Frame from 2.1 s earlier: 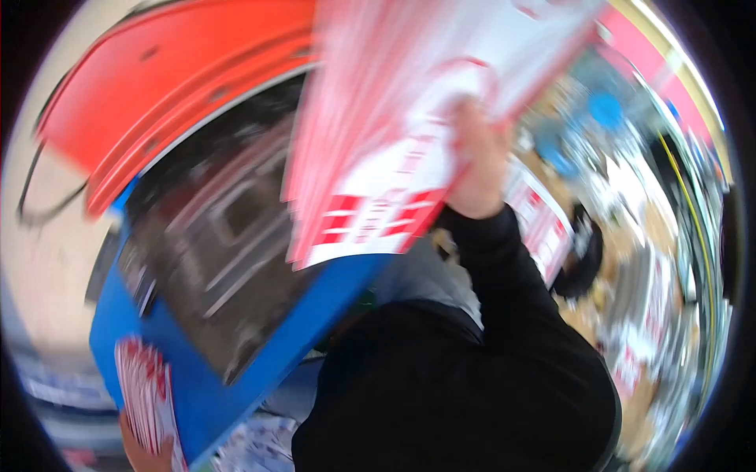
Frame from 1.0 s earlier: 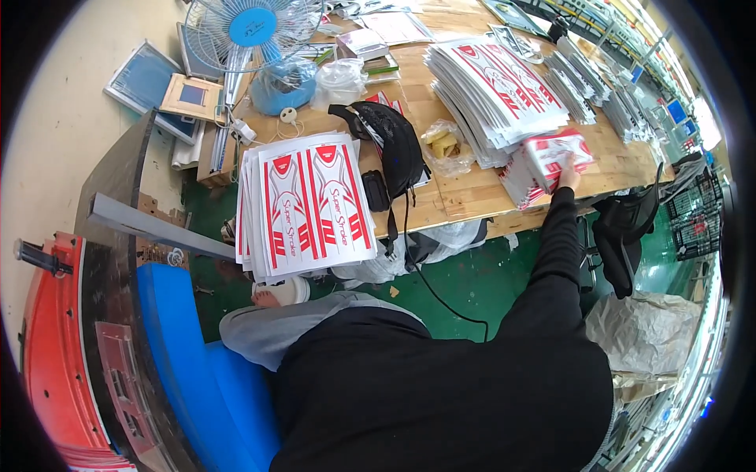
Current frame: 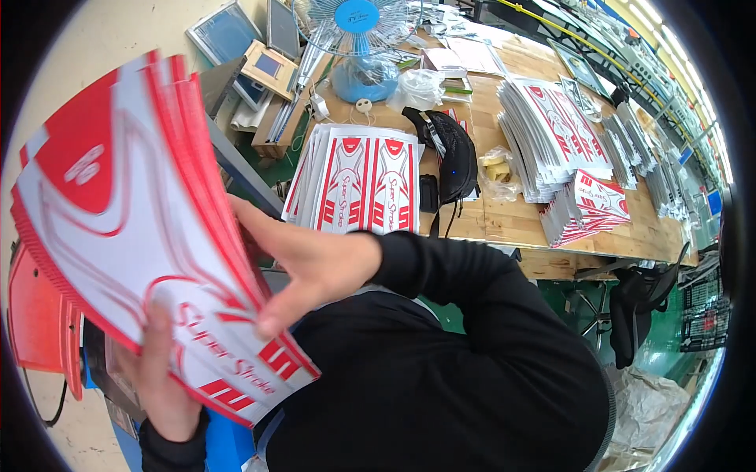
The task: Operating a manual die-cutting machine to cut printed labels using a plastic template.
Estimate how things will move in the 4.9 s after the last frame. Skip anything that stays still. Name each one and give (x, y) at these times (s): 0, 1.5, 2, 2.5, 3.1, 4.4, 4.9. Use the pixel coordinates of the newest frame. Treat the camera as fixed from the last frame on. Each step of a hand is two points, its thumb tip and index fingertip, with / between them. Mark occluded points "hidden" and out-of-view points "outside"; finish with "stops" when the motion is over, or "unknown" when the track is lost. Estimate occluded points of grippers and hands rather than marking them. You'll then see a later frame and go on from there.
bundle of cut red-and-white labels: (154, 236) (607, 188) (607, 188) (607, 188) (607, 188) (607, 188) hidden
stack of uncut printed label sheets: (360, 183) (360, 183) (366, 189) (367, 190) (379, 171) (385, 115) (135, 335)
right hand: (262, 347)/(203, 194) (589, 133)/(608, 132) (381, 149)/(383, 118) (376, 137)/(386, 127) (382, 116)/(379, 114) (454, 105)/(461, 98) (219, 20)/(218, 19)

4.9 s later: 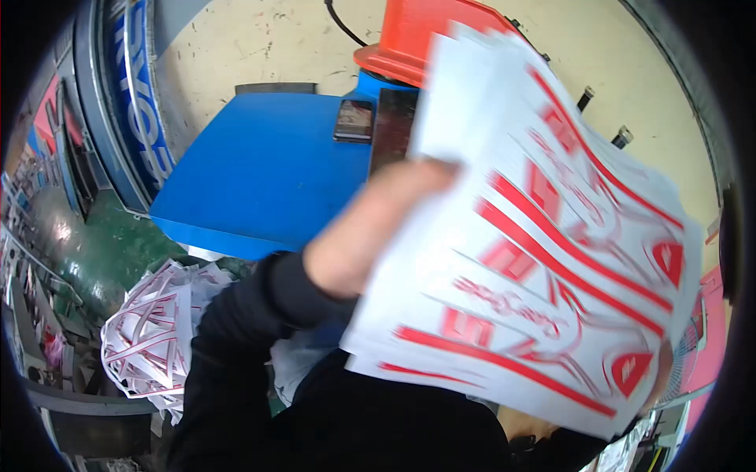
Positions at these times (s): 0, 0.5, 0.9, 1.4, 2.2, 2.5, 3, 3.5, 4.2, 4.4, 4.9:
stack of uncut printed label sheets: (537, 242) (240, 92) (241, 115) (251, 113) (256, 104) stops
left hand: (437, 175)/(470, 178) (154, 47)/(172, 46) (190, 103)/(191, 111) (177, 120)/(184, 130) (156, 164)/(144, 145) (277, 201)/(258, 159) (509, 249)/(549, 234) (462, 302)/(524, 270) (482, 361)/(511, 322) (489, 329)/(510, 293) (430, 281)/(452, 276)
right hand: (686, 318)/(684, 300) (329, 42)/(312, 56) (278, 103)/(278, 107) (289, 127)/(306, 121) (514, 197)/(509, 158) (500, 242)/(501, 221) (534, 300)/(521, 240) (495, 351)/(505, 303) (456, 366)/(451, 257) (445, 350)/(412, 242) (471, 284)/(406, 230)

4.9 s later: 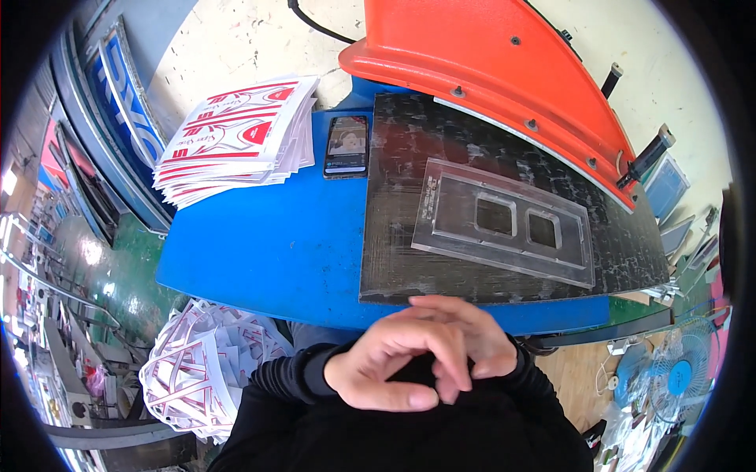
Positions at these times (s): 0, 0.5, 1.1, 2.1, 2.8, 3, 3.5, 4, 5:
drink cup with straw in a clear plastic bag: hidden (639, 408) (639, 408) (639, 408) (639, 408) (639, 408) (645, 396) (623, 404) (511, 414)
left hand: (424, 404)/(454, 386) (381, 307)/(397, 335) (373, 326)/(397, 340) outside/(531, 441) outside/(548, 447) outside/(559, 459) outside/(554, 452) outside/(544, 458) outside/(543, 437)
right hand: (481, 376)/(414, 297) (470, 296)/(423, 348) (525, 357)/(465, 372) (584, 356)/(577, 351) (633, 387)/(629, 399) (634, 359)/(629, 369) (642, 416)/(641, 421) (631, 426)/(641, 404) (629, 426)/(646, 388)

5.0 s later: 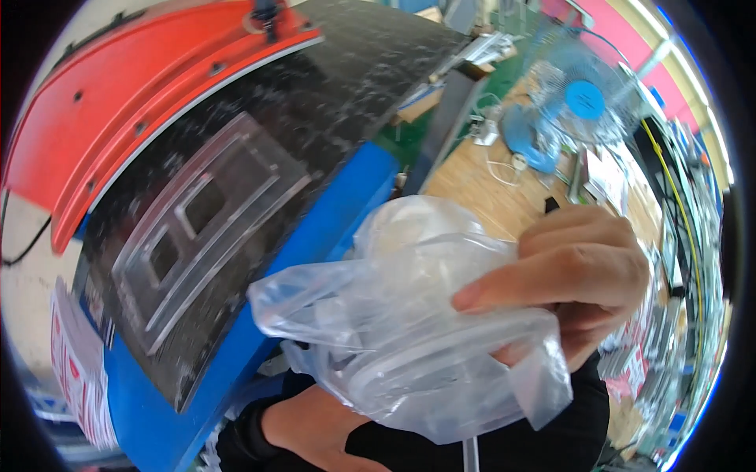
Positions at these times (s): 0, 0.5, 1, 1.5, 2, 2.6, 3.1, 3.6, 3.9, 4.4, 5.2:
drink cup with straw in a clear plastic bag: (425, 324) (419, 326) (393, 338) (389, 345) (391, 350) (397, 351) (392, 349) (523, 291) (566, 178) (491, 152) (474, 168)
left hand: outside/(421, 391) outside/(392, 397) outside/(387, 416) outside/(376, 420) outside/(377, 433) outside/(381, 440) outside/(382, 427) (390, 466)/(411, 414) (388, 466)/(414, 412) (391, 450)/(411, 393) (359, 451)/(370, 392)
right hand: (489, 395)/(477, 298) (388, 451)/(332, 397) outside/(243, 432) outside/(243, 437) outside/(255, 439) outside/(251, 447) outside/(259, 432) (513, 385)/(469, 344) (620, 154)/(606, 145) (523, 152)/(520, 158) (557, 136)/(567, 139)

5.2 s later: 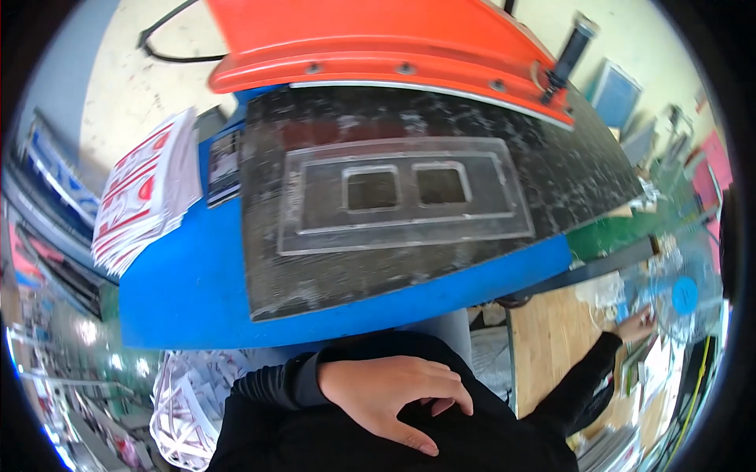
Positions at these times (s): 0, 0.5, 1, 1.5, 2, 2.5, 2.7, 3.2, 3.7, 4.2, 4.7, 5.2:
single printed label sheet: hidden hidden hidden hidden (125, 194) (132, 188) (127, 163) (208, 128) (332, 197) (331, 195) (322, 192) (322, 192)
clear plastic die-cutting template: (404, 194) (404, 194) (404, 194) (404, 194) (404, 194) (394, 185) (404, 184) (415, 174) (584, 114) (438, 147) (378, 185) (356, 212)
left hand: (430, 451)/(469, 409) (305, 417)/(327, 372) (235, 329)/(214, 303) (228, 325)/(208, 291) (138, 226)/(131, 211) (123, 222)/(117, 207) (102, 201)/(102, 199) (187, 196)/(203, 181) (370, 259)/(384, 220) (328, 263)/(324, 207) (240, 259)/(226, 210) (278, 307)/(233, 229)
right hand: (649, 305)/(652, 312) (608, 250)/(615, 234) (447, 224)/(446, 206) (460, 212)/(453, 199) (451, 216)/(441, 210) (421, 220)/(418, 197) (426, 247)/(427, 199) (466, 237)/(474, 192) (592, 260)/(602, 210) (489, 241)/(515, 182) (428, 241)/(430, 188) (404, 264)/(403, 209)

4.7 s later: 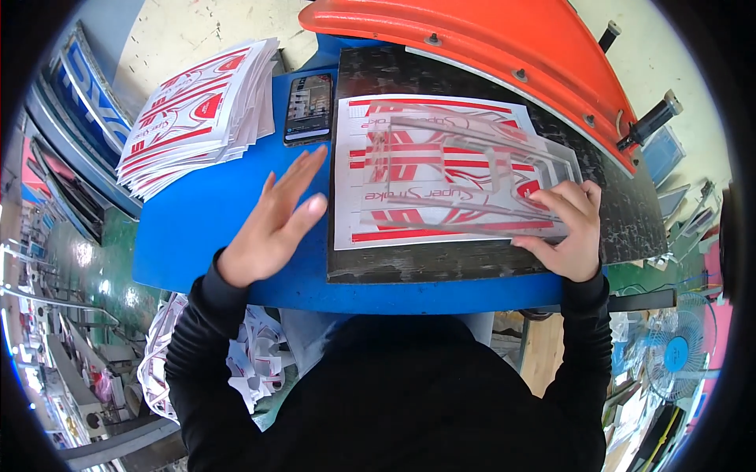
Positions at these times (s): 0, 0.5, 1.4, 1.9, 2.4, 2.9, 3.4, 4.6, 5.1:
clear plastic die-cutting template: (472, 175) (448, 194) (450, 192) (450, 190) (450, 193) (446, 196) (449, 204) stops
left hand: (334, 210)/(319, 151) (359, 271)/(322, 174) (348, 260)/(336, 169) (354, 270)/(336, 168) (345, 261)/(334, 172) (342, 263)/(333, 175) (337, 262)/(330, 176) (338, 262)/(320, 177) (329, 262)/(320, 176)
right hand: (518, 243)/(538, 197) (492, 259)/(510, 208) (536, 251)/(552, 174) (536, 253)/(558, 173) (538, 252)/(556, 176) (538, 256)/(554, 181) (538, 259)/(557, 181) (527, 259)/(551, 181) (534, 259)/(552, 183)

